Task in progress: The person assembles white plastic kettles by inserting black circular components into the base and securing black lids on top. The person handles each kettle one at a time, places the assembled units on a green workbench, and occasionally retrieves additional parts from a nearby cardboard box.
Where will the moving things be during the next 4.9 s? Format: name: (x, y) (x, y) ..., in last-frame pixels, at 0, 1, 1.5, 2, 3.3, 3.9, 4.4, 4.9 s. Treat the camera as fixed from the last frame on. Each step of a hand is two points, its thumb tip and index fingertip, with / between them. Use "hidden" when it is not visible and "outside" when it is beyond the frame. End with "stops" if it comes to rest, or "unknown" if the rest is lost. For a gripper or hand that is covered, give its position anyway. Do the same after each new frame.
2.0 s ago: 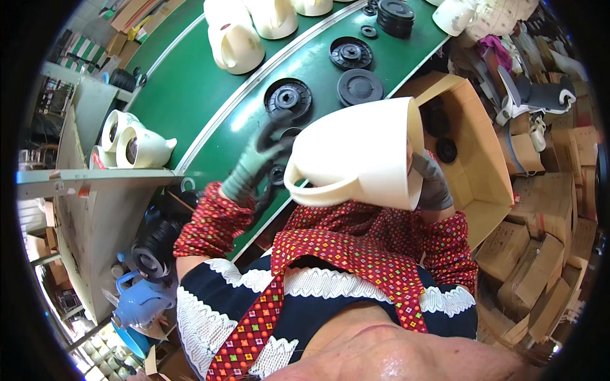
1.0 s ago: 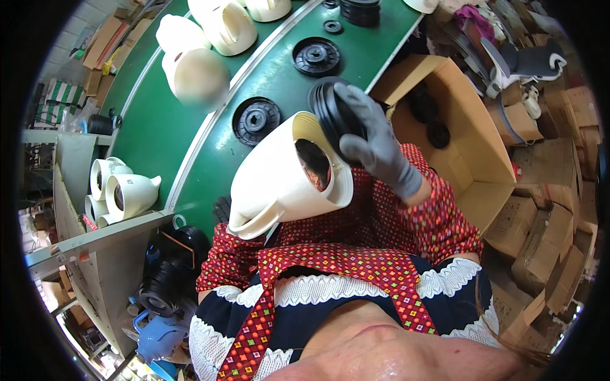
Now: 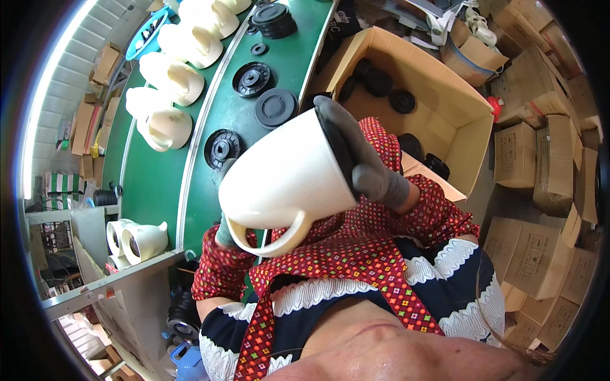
white plastic kettle: (288, 179) (291, 189) (295, 172) (288, 166) (346, 155) (342, 207) (341, 225) (338, 228)
black round kettle base: (338, 152) (347, 181) hidden hidden hidden (336, 171) (346, 195) (343, 199)
metal socket wrench with crossbar: hidden (245, 178) (245, 178) (245, 178) (245, 178) (250, 178) (336, 168) (333, 171)
left hand: (265, 185)/(259, 168) (285, 169)/(288, 148) (247, 149)/(243, 143) (263, 195)/(268, 146) (310, 216)/(315, 193) (239, 201)/(235, 175) (323, 171)/(330, 134) (333, 180)/(333, 137)
right hand: (359, 180)/(322, 107) (351, 236)/(315, 157) (334, 152)/(322, 137) (324, 192)/(292, 160) (351, 103)/(350, 115) (354, 172)/(359, 172) (320, 153)/(311, 146) (320, 154)/(321, 152)

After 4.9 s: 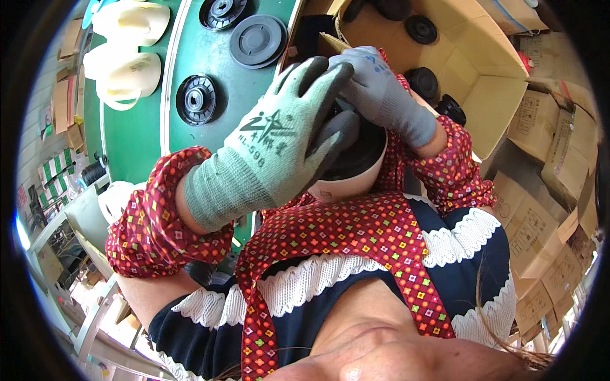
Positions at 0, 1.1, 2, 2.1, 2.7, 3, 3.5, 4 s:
white plastic kettle: (348, 179) (329, 134) (112, 110) (110, 103) (127, 88) stops
white plastic kettle: (116, 200) (116, 200) (116, 200) (116, 200) (141, 207) (145, 184) (220, 138) (285, 133)
black round kettle base: (355, 150) (318, 90) hidden hidden hidden hidden hidden hidden
metal socket wrench with crossbar: (341, 114) (227, 109) (244, 117) stops
left hand: (341, 123)/(340, 64) (223, 120)/(214, 126) (119, 123)/(123, 123) (113, 117)/(117, 118) (158, 169)/(134, 188) (162, 173)/(153, 184) (253, 164)/(238, 126) (281, 122)/(266, 92)
right hand: (323, 85)/(324, 80) (331, 120)/(336, 89) (290, 108)/(279, 85) (291, 112)/(278, 90) (311, 116)/(299, 101) (303, 102)/(291, 83) (272, 79)/(256, 61) (350, 89)/(323, 82)

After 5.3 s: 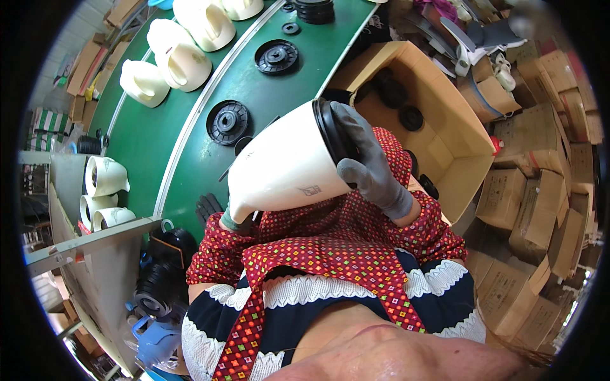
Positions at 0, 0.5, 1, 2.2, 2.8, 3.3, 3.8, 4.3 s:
white plastic kettle: (289, 162) (304, 149) (292, 193) (301, 167) (295, 167) (293, 164) (307, 161) (301, 161)
black round kettle base: (336, 138) (359, 125) (361, 158) (354, 154) (350, 155) (351, 156) (361, 156) (356, 158)
left hand: (261, 169)/(256, 146) (247, 166)/(246, 121) (254, 185)/(259, 160) (260, 153)/(258, 128) (266, 162)/(265, 139) (242, 144)/(238, 119) (265, 142)/(255, 110) (235, 123)/(257, 113)
right hand: (334, 167)/(334, 107) (361, 122)/(345, 87) (362, 176)/(366, 113) (364, 155)/(347, 117) (348, 188)/(349, 122) (388, 140)/(350, 121) (360, 139)/(349, 107) (353, 154)/(357, 107)

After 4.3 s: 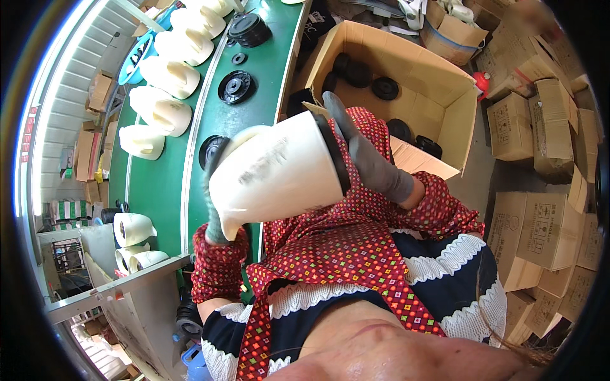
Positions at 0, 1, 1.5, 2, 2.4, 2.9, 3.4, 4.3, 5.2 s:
white plastic kettle: (276, 173) (280, 161) (261, 169) (288, 161) (296, 159) (288, 145) (339, 173) (338, 218) (320, 222)
black round kettle base: (334, 152) hidden hidden hidden hidden hidden (319, 130) (342, 192) (312, 202)
metal socket wrench with crossbar: (227, 171) (227, 171) (227, 171) (227, 171) (227, 171) (227, 171) (245, 168) (322, 161) (313, 176)
left hand: (216, 156)/(235, 140) (245, 162)/(237, 144) (250, 163)/(230, 119) (295, 195)/(290, 156) (302, 195)/(297, 160) (307, 177)/(260, 126) (248, 191)/(225, 163) (309, 164)/(310, 119) (289, 161)/(295, 148)
right hand: (325, 150)/(320, 101) (322, 131)/(312, 109) (290, 197)/(260, 144) (310, 182)/(294, 160) (317, 180)/(299, 161) (329, 141)/(313, 150) (317, 142)/(332, 127) (316, 139)/(304, 135) (319, 167)/(320, 143)

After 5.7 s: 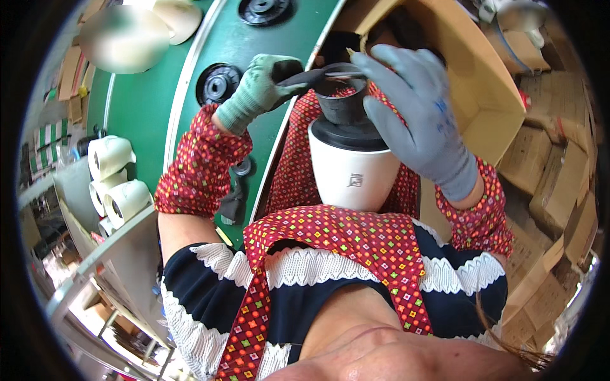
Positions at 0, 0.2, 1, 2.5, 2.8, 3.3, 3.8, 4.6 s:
white plastic kettle: (353, 170) (346, 163) (183, 86) (154, 70) stops
white plastic kettle: (111, 156) (111, 156) (111, 156) (159, 155) (247, 135) (285, 135) (221, 173) (246, 162)
black round kettle base: (351, 133) (350, 121) hidden hidden hidden hidden hidden hidden
black round kettle base: (263, 9) (263, 9) (263, 9) (263, 9) (263, 9) (263, 9) (306, 11) (328, 37)
metal socket wrench with crossbar: (341, 93) (250, 90) (264, 112) stops
left hand: (310, 79)/(299, 79) (246, 106)/(235, 112) (181, 127)/(188, 117) (176, 191)/(159, 183) (243, 198)/(220, 168) (284, 148)/(285, 113) (249, 156)/(247, 137) (249, 173)/(245, 154)
right hand: (370, 104)/(364, 60) (360, 158)/(358, 115) (304, 34)/(291, 37) (192, 90)/(211, 64) (280, 97)/(272, 96) (324, 89)/(302, 90) (317, 37)/(317, 29) (314, 61)/(316, 22)

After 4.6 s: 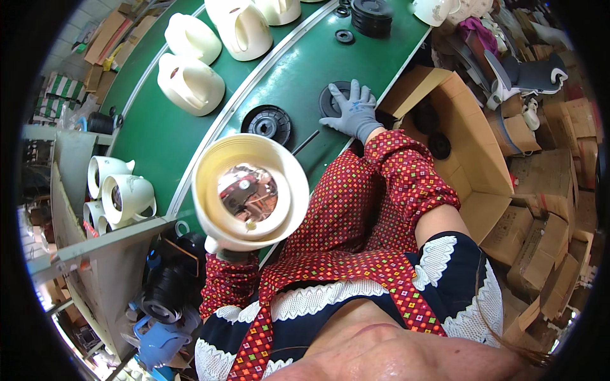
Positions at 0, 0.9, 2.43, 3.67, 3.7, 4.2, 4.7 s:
white plastic kettle: (250, 192) (333, 198) (365, 173) (378, 194) (377, 194) (383, 191) (374, 181)
black round kettle base: (341, 101) (392, 190) (419, 161) hidden hidden hidden hidden
left hand: (250, 202)/(248, 185) (297, 186)/(293, 165) (323, 149)/(324, 121) (338, 218)/(362, 186) (338, 218)/(363, 187) (349, 209)/(369, 165) (343, 204)/(362, 165)
right hand: (323, 118)/(334, 83) (397, 192)/(377, 144) (406, 159)/(396, 131) (369, 212)/(363, 191) (369, 212)/(363, 191) (365, 213)/(383, 157) (383, 191)/(368, 178)

